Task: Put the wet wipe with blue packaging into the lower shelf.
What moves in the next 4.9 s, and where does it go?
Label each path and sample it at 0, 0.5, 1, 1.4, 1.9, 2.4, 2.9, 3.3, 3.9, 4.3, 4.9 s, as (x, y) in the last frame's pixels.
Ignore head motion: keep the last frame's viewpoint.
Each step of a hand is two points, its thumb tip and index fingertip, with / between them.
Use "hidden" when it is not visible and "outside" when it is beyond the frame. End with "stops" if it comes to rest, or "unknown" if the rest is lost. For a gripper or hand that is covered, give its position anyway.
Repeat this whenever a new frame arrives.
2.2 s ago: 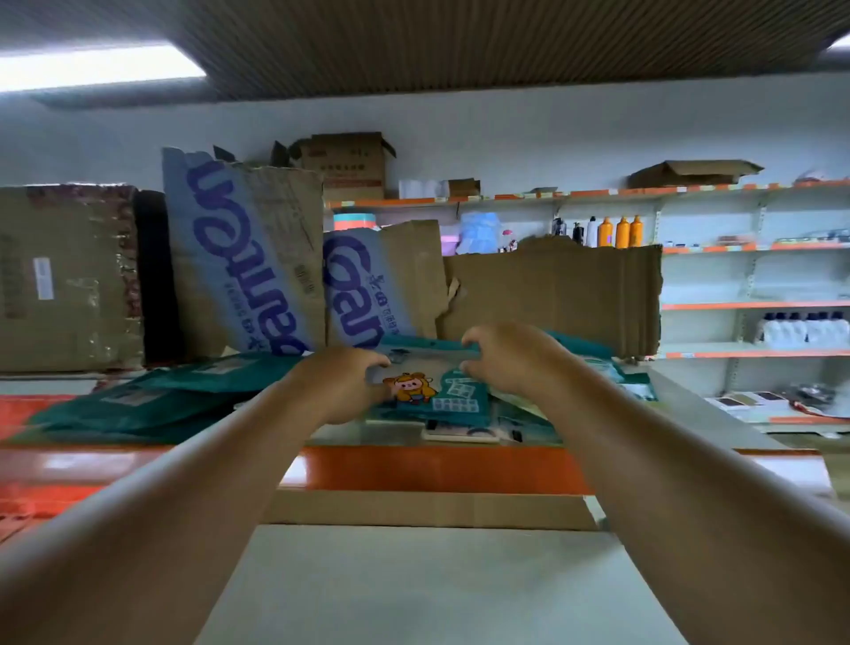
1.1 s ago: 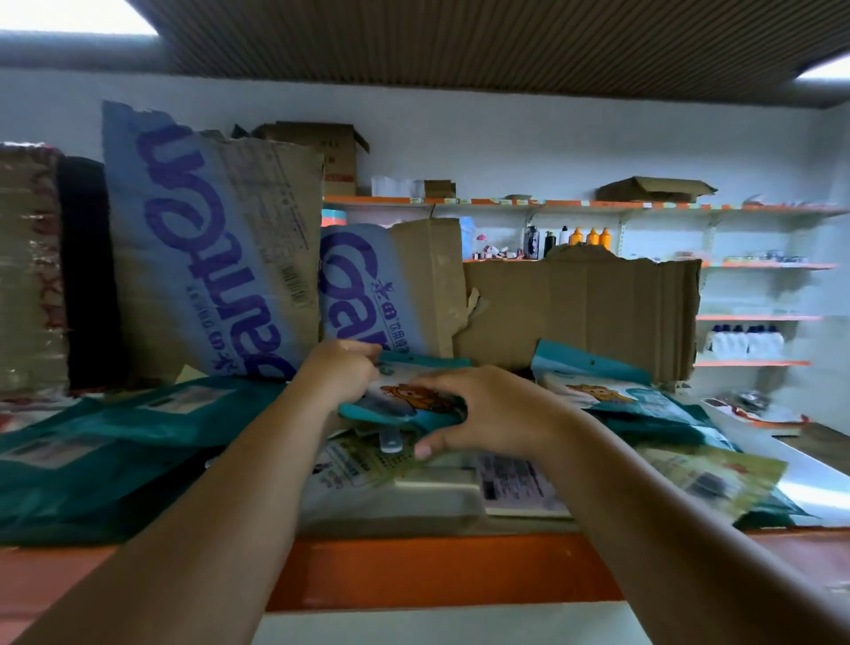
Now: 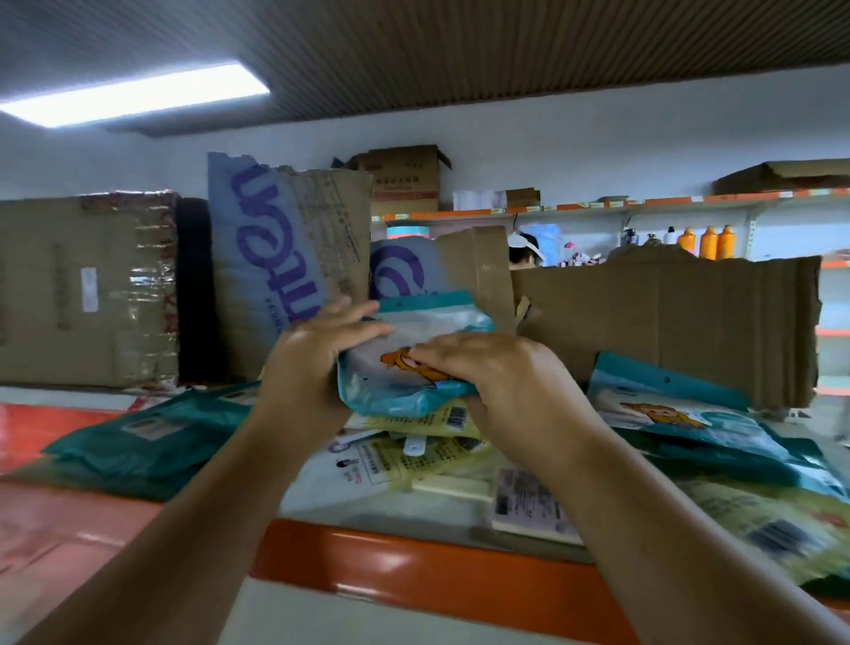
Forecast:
teal cartoon wet wipe pouch: (409, 352) (126, 407) outside outside outside outside outside outside outside outside outside
left hand: (396, 378)/(390, 332) (93, 488)/(134, 417) outside outside outside outside outside outside outside outside outside
right hand: (474, 398)/(420, 348) (193, 479)/(140, 420) outside outside outside outside outside outside outside outside outside

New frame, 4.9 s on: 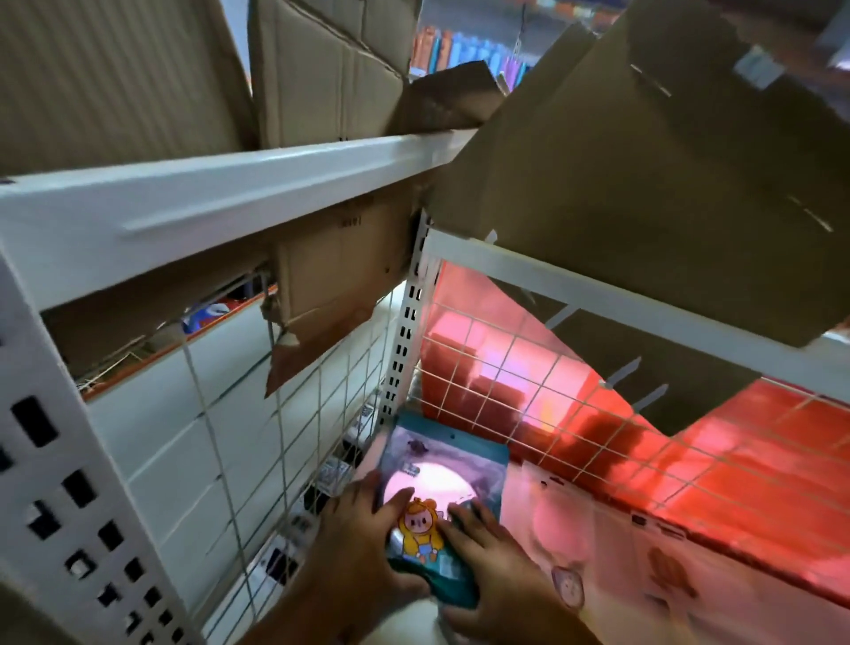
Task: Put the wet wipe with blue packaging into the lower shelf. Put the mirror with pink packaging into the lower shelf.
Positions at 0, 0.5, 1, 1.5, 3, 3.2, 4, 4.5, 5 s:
teal cartoon wet wipe pouch: (436, 503) (435, 500) (436, 500) (438, 499) (438, 513) (456, 525) hidden hidden hidden
left hand: (441, 586)/(412, 471) (437, 557)/(407, 492) (435, 567)/(408, 496) (435, 569)/(408, 497) (426, 541)/(405, 483) (484, 526)/(467, 463) unknown
right hand: (434, 608)/(439, 503) (432, 595)/(439, 501) (434, 573)/(441, 504) (440, 577)/(441, 505) (452, 585)/(466, 528) (500, 541)/(509, 495) unknown

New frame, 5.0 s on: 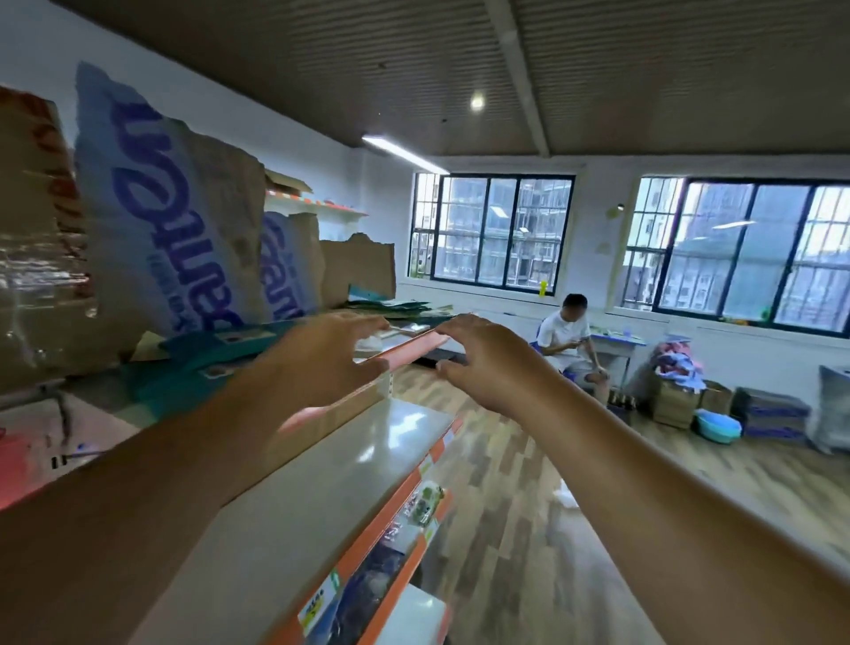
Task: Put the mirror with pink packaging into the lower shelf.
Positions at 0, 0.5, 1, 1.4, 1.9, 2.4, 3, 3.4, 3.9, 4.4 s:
hand mirror in pink-yellow packet: hidden hidden (364, 311) (320, 325) (334, 304) (348, 281) (332, 294) (325, 296) (332, 279) (235, 256)
left hand: (386, 359)/(389, 316) (388, 336)/(390, 306) (326, 321)/(313, 301) (333, 337)/(308, 319) (348, 320)/(315, 302) (335, 300)/(324, 297) (319, 307)/(333, 299) (303, 299)/(320, 279) (305, 290)/(328, 265) (173, 293)/(201, 246)
right hand: (441, 359)/(435, 327) (434, 338)/(432, 316) (386, 317)/(378, 301) (334, 331)/(320, 324) (347, 304)/(339, 295) (368, 281)/(356, 268) (340, 299)/(327, 279) (347, 304)/(324, 282) (355, 298)/(334, 266) (314, 285)/(265, 245)

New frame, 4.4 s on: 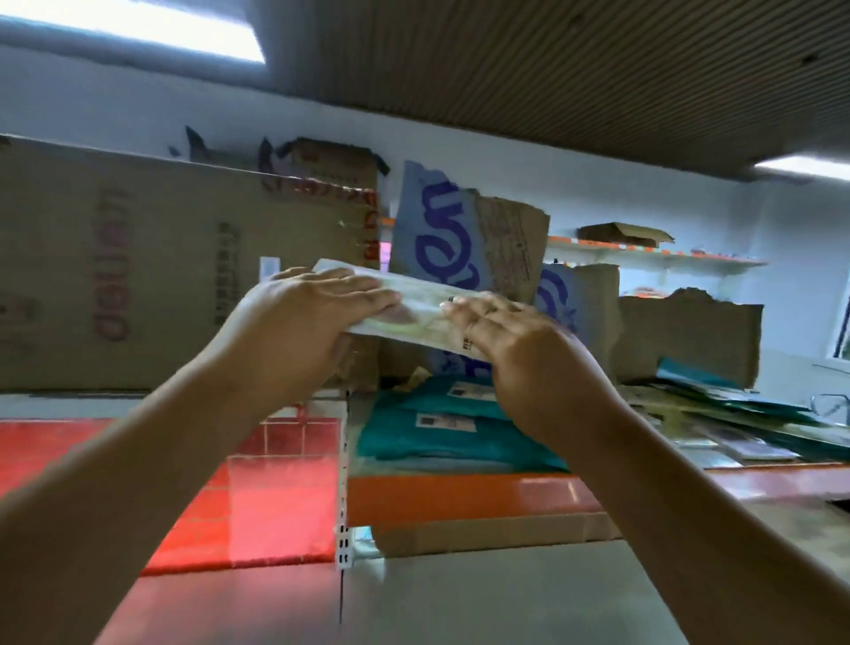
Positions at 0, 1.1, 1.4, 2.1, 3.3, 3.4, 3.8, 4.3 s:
hand mirror in pink-yellow packet: (412, 309) outside outside outside outside outside outside outside
left hand: (357, 338)/(389, 297) outside outside outside outside outside outside outside
right hand: (506, 350)/(453, 298) outside outside outside outside outside outside outside

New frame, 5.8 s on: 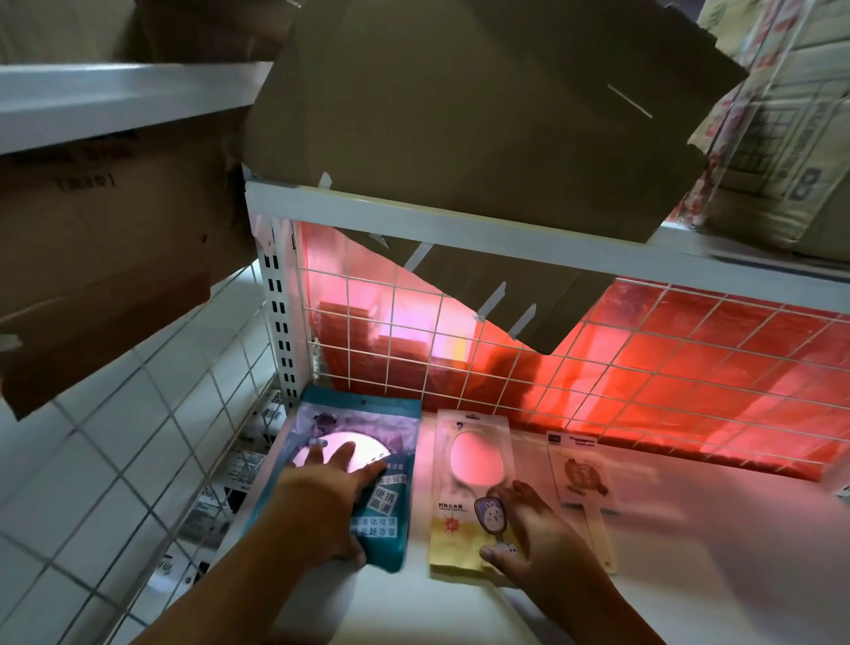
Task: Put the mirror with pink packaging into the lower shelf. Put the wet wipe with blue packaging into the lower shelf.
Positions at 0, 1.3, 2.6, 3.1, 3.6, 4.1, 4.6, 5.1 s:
hand mirror in pink-yellow packet: (471, 495) (464, 473) stops
left hand: (367, 549)/(383, 449) (589, 554)/(563, 478) unknown
right hand: (478, 551)/(492, 481) (566, 539)/(587, 473) unknown

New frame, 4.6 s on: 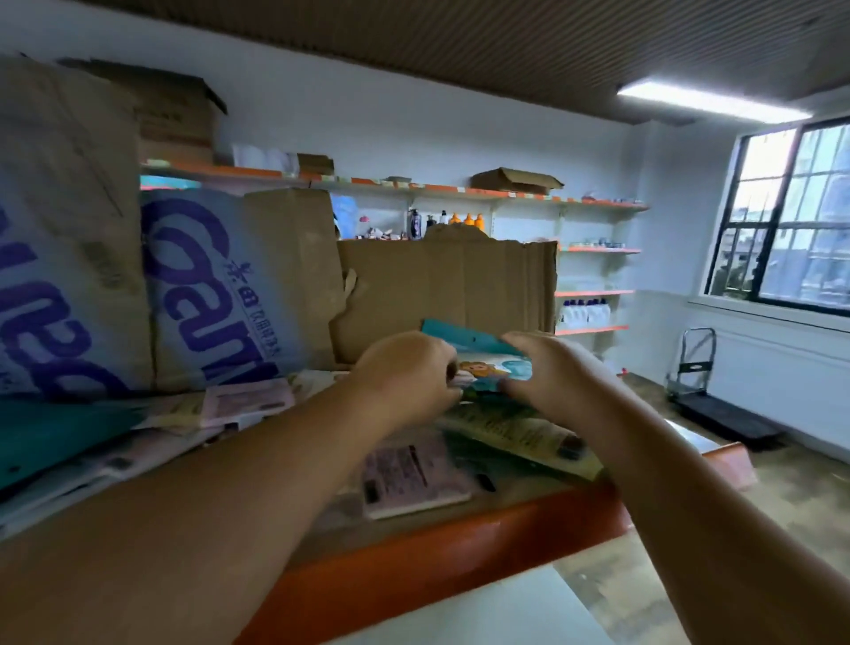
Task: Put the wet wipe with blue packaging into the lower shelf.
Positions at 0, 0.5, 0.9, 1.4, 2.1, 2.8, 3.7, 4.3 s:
teal cartoon wet wipe pouch: (478, 356) (492, 378) (473, 363) (471, 329) outside hidden hidden hidden
left hand: (464, 388)/(456, 379) (486, 360)/(481, 368) (457, 366)/(485, 352) (446, 350)/(486, 315) outside unknown
right hand: (498, 381)/(496, 330) (500, 385)/(473, 372) (507, 364)/(483, 352) (527, 360)/(486, 316) outside unknown

